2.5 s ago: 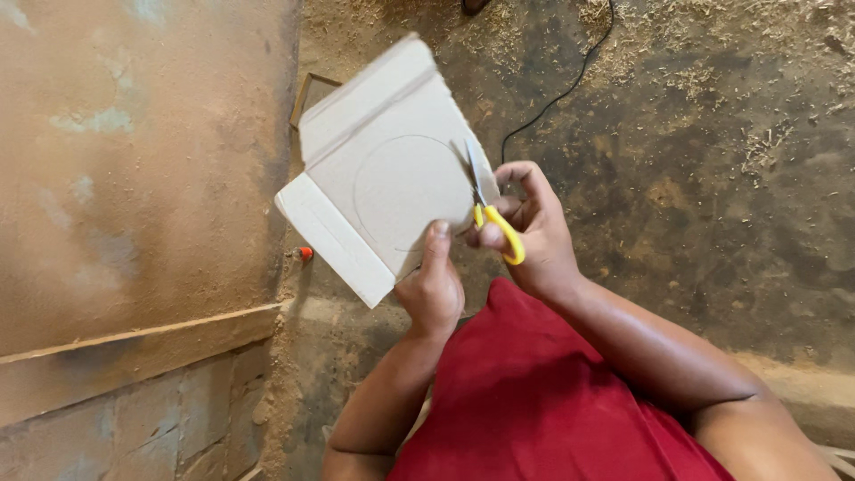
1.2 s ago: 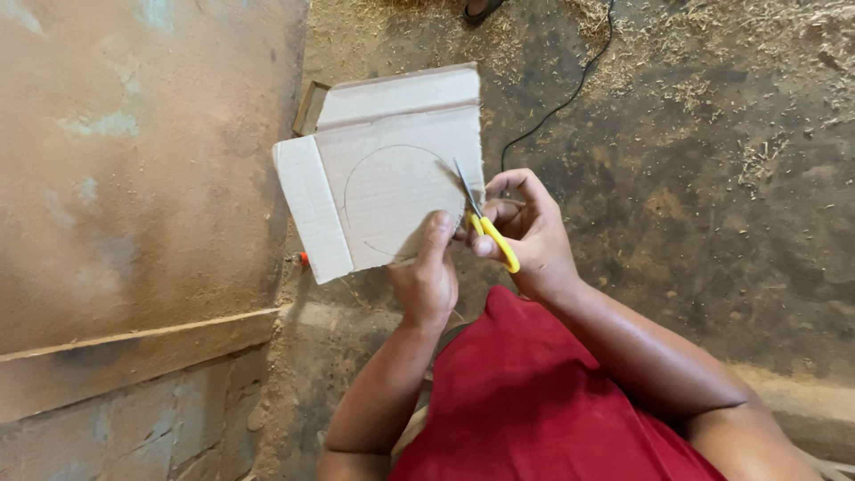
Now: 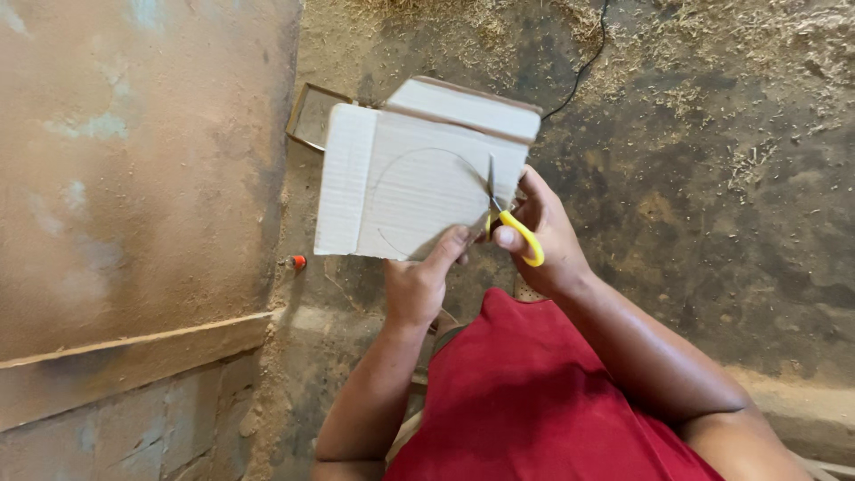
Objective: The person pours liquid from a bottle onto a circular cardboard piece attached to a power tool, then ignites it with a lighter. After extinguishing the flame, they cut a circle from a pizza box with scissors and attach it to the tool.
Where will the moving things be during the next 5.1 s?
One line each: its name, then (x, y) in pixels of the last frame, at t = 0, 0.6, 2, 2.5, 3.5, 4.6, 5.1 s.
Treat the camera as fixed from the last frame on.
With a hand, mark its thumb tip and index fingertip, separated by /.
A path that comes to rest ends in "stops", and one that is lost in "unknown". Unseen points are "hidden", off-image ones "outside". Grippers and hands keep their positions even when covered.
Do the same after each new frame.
yellow-handled scissors: (501, 214) (500, 215) (494, 219) (503, 212) (525, 212) (490, 221) (500, 205)
cardboard circle, white with yellow printed back: (430, 204) (428, 203) (427, 203) (438, 191) (468, 177) (424, 172) (433, 187)
left hand: (458, 232)/(462, 230) (450, 234)/(450, 226) (453, 223)/(442, 201) (455, 211)/(445, 197) (468, 196)/(465, 196) (432, 189)/(431, 183) (449, 202)/(448, 192)
right hand: (500, 236)/(492, 174) (499, 234)/(490, 152) (486, 245)/(483, 170) (500, 231)/(486, 186) (575, 214)/(504, 226) (494, 246)/(493, 229) (500, 226)/(500, 206)

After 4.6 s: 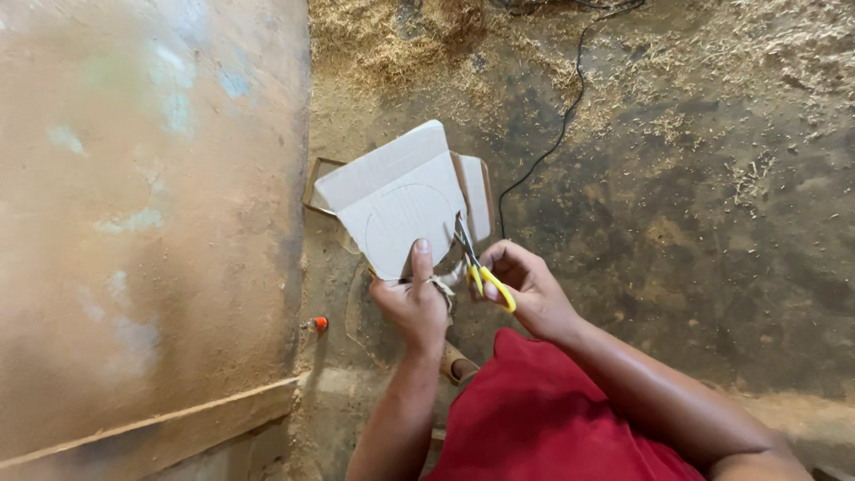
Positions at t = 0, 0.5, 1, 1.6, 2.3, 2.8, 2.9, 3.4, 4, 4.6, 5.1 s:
yellow-handled scissors: (476, 266) (484, 250) (487, 250) (489, 246) (498, 236) (507, 238) (508, 239) (508, 242) (497, 241) (484, 236) (504, 235)
cardboard circle, white with yellow printed back: (410, 230) (421, 241) (430, 236) (431, 234) (442, 226) (450, 232) (451, 234) (451, 242) (442, 242) (430, 223) (443, 232)
left hand: (419, 244)/(418, 238) (436, 253)/(436, 245) (439, 247)/(438, 241) (450, 242)/(433, 228) (457, 238)/(447, 222) (464, 245)/(459, 230) (465, 248)/(459, 231) (465, 258)/(461, 239) (455, 265)/(455, 242) (449, 242)/(451, 236) (462, 251)/(466, 246)
right hand: (482, 289)/(481, 273) (486, 270)/(485, 252) (486, 266)/(490, 252) (488, 260)/(497, 251) (495, 250)/(518, 248) (503, 254)/(527, 245) (507, 255)/(528, 242) (508, 257)/(529, 243) (495, 255)/(528, 248) (478, 254)/(493, 250) (501, 257)/(513, 244)

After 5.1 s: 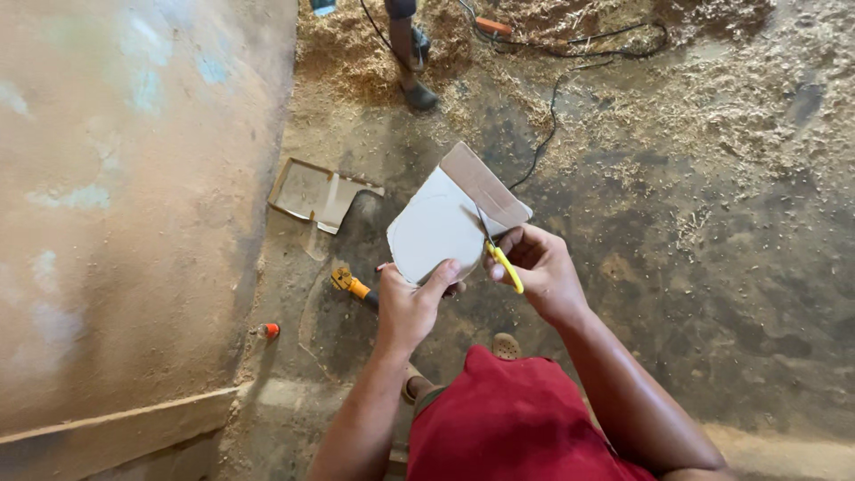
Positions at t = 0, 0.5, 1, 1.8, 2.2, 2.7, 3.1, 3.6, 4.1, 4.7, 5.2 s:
yellow-handled scissors: (493, 249) (490, 254) (485, 251) (482, 255) (480, 261) (487, 252) (484, 254) (480, 250) (481, 245) (479, 252) (466, 291)
cardboard circle, white with yellow printed back: (436, 239) (431, 238) (428, 239) (428, 247) (420, 250) (431, 249) (427, 248) (424, 239) (425, 231) (412, 228) (395, 224)
curved yellow and black cardboard offcut: hidden hidden hidden hidden hidden hidden hidden hidden hidden (488, 225) (441, 227)
left hand: (452, 260)/(456, 256) (447, 261)/(451, 258) (441, 262)/(447, 254) (441, 274)/(445, 265) (424, 278)/(428, 264) (437, 260)/(439, 247) (434, 260)/(438, 248) (426, 247)/(430, 238) (439, 243)/(438, 234) (425, 242)/(429, 234) (407, 235)/(402, 234)
right hand: (490, 269)/(500, 258) (487, 271)/(500, 269) (482, 266)/(494, 266) (480, 270)/(486, 258) (476, 276)/(489, 272) (483, 272)/(481, 253) (483, 273)/(482, 258) (475, 265)/(481, 255) (476, 263)/(475, 245) (477, 268)/(478, 241) (462, 299)/(466, 288)

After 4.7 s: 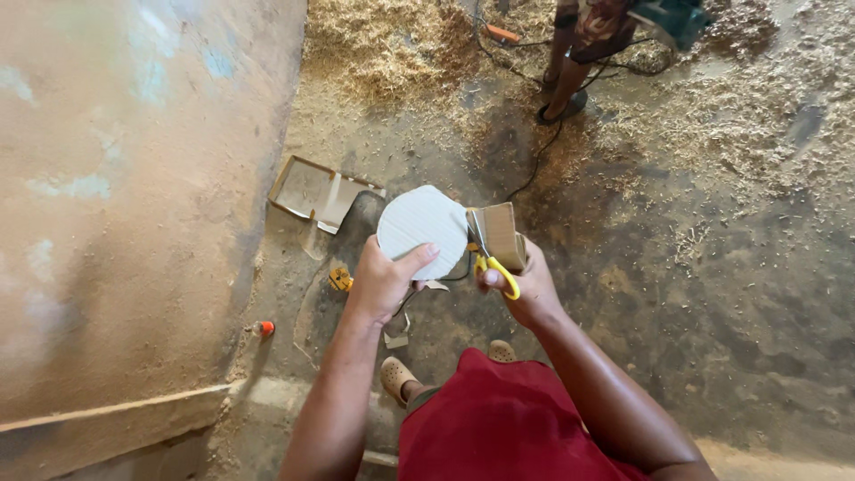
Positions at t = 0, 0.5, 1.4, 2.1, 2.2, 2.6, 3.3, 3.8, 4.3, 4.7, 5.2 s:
yellow-handled scissors: (488, 261) (473, 298) (480, 264) (481, 264) (480, 262) (467, 264) (349, 280) (247, 287) (215, 276) (212, 252) (222, 218)
cardboard circle, white with yellow printed back: (422, 234) (404, 229) (425, 247) (427, 247) (425, 247) (413, 253) (299, 280) (207, 284) (181, 276) (182, 264) (182, 237)
curved yellow and black cardboard offcut: (498, 234) (451, 235) hidden hidden hidden hidden hidden hidden hidden hidden hidden
left hand: (435, 248)/(439, 241) (416, 240)/(410, 239) (437, 259)/(438, 247) (440, 261)/(441, 246) (439, 263)/(441, 249) (424, 272)/(428, 257) (299, 297)/(307, 281) (212, 289)/(220, 283) (183, 280)/(193, 277) (185, 267)/(195, 264) (189, 242)/(191, 241)
right hand: (486, 277)/(487, 249) (469, 307)/(472, 296) (479, 279)/(484, 278) (478, 278)/(497, 277) (478, 278)/(494, 275) (465, 280)/(483, 273) (351, 295)/(377, 282) (250, 304)/(272, 288) (216, 289)/(241, 278) (216, 267)/(239, 255) (230, 232)/(250, 224)

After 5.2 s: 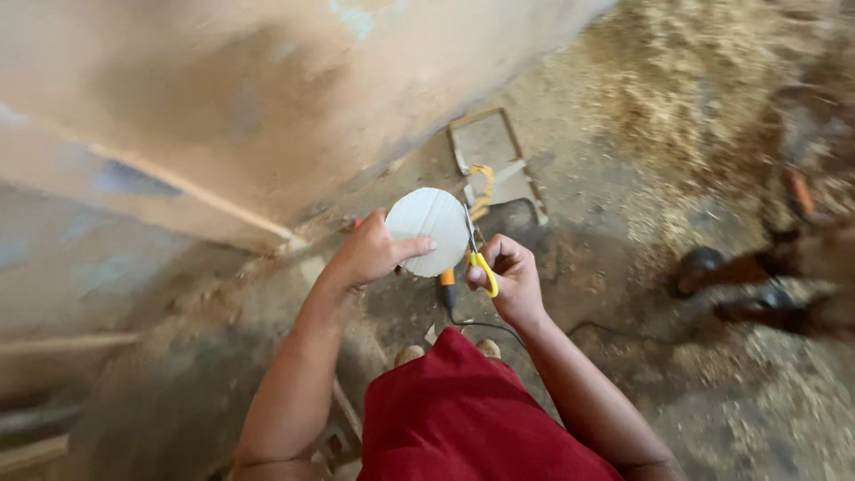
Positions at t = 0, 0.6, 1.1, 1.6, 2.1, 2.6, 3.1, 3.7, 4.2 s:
yellow-handled scissors: (476, 255) (359, 237) (277, 223) (318, 239) (413, 319) (468, 304) (473, 291) stops
cardboard circle, white with yellow printed back: (426, 232) (313, 239) (264, 233) (284, 225) (374, 286) (420, 273) (438, 264) (445, 255) (447, 257)
left hand: (430, 248)/(427, 237) (319, 250)/(321, 236) (262, 236)/(275, 225) (285, 228)/(295, 226) (374, 286)/(377, 291) (417, 273)/(420, 269) (424, 258)/(435, 251) (442, 260)/(437, 242) (443, 263)/(439, 244)
right hand: (469, 271)/(486, 270) (359, 250)/(377, 248) (289, 218)/(292, 226) (305, 232)/(319, 237) (405, 321)/(410, 320) (466, 304)/(468, 305) (459, 267)/(457, 267) (456, 258)/(460, 255) (459, 260)/(462, 257)

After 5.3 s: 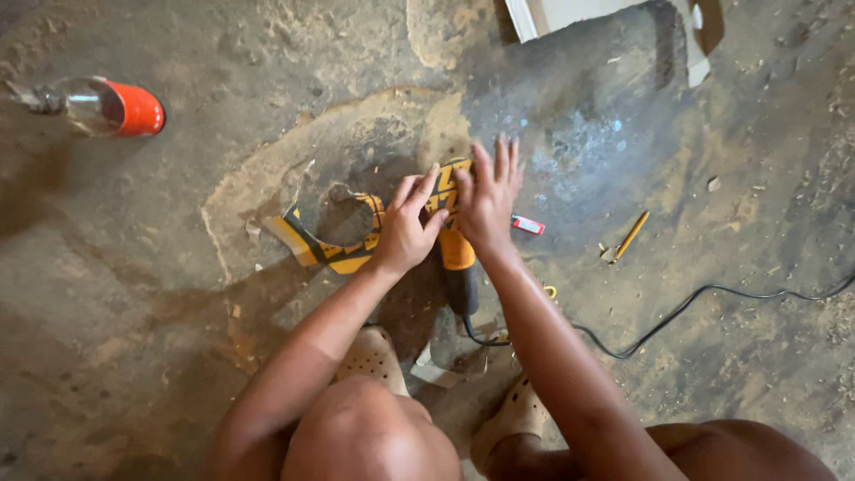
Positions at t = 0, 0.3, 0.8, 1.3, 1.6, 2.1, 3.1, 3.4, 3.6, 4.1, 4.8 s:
cardboard circle, white with yellow printed back: (456, 192) (456, 193) (455, 191) (456, 190) (455, 191) (455, 192) (459, 196) (486, 210) (529, 252) (514, 254) (465, 199)
curved yellow and black cardboard offcut: (321, 250) (321, 250) (321, 250) (321, 250) (294, 268) (237, 275) stops
open cut pizza box: (601, 11) (601, 11) (601, 11) (601, 11) (601, 11) (601, 11) (601, 11) (601, 11) (601, 11) (555, 17) (403, 33)
left hand: (449, 210)/(438, 155) (449, 211)/(439, 157) (442, 198)/(427, 161) (453, 192)/(440, 195) (423, 245)/(405, 224) (396, 218)/(389, 224) (401, 191)/(401, 200) (425, 129)/(425, 126) (520, 44)/(522, 37) (488, 29)/(497, 32) (386, 100)/(378, 88)
right hand: (462, 168)/(478, 138) (462, 171)/(480, 142) (465, 166)/(479, 142) (467, 168)/(479, 146) (467, 168)/(479, 147) (475, 165)/(481, 144) (437, 227)/(495, 173) (463, 241)/(521, 195) (505, 267)/(555, 240) (486, 278)/(558, 245) (437, 228)/(504, 174)

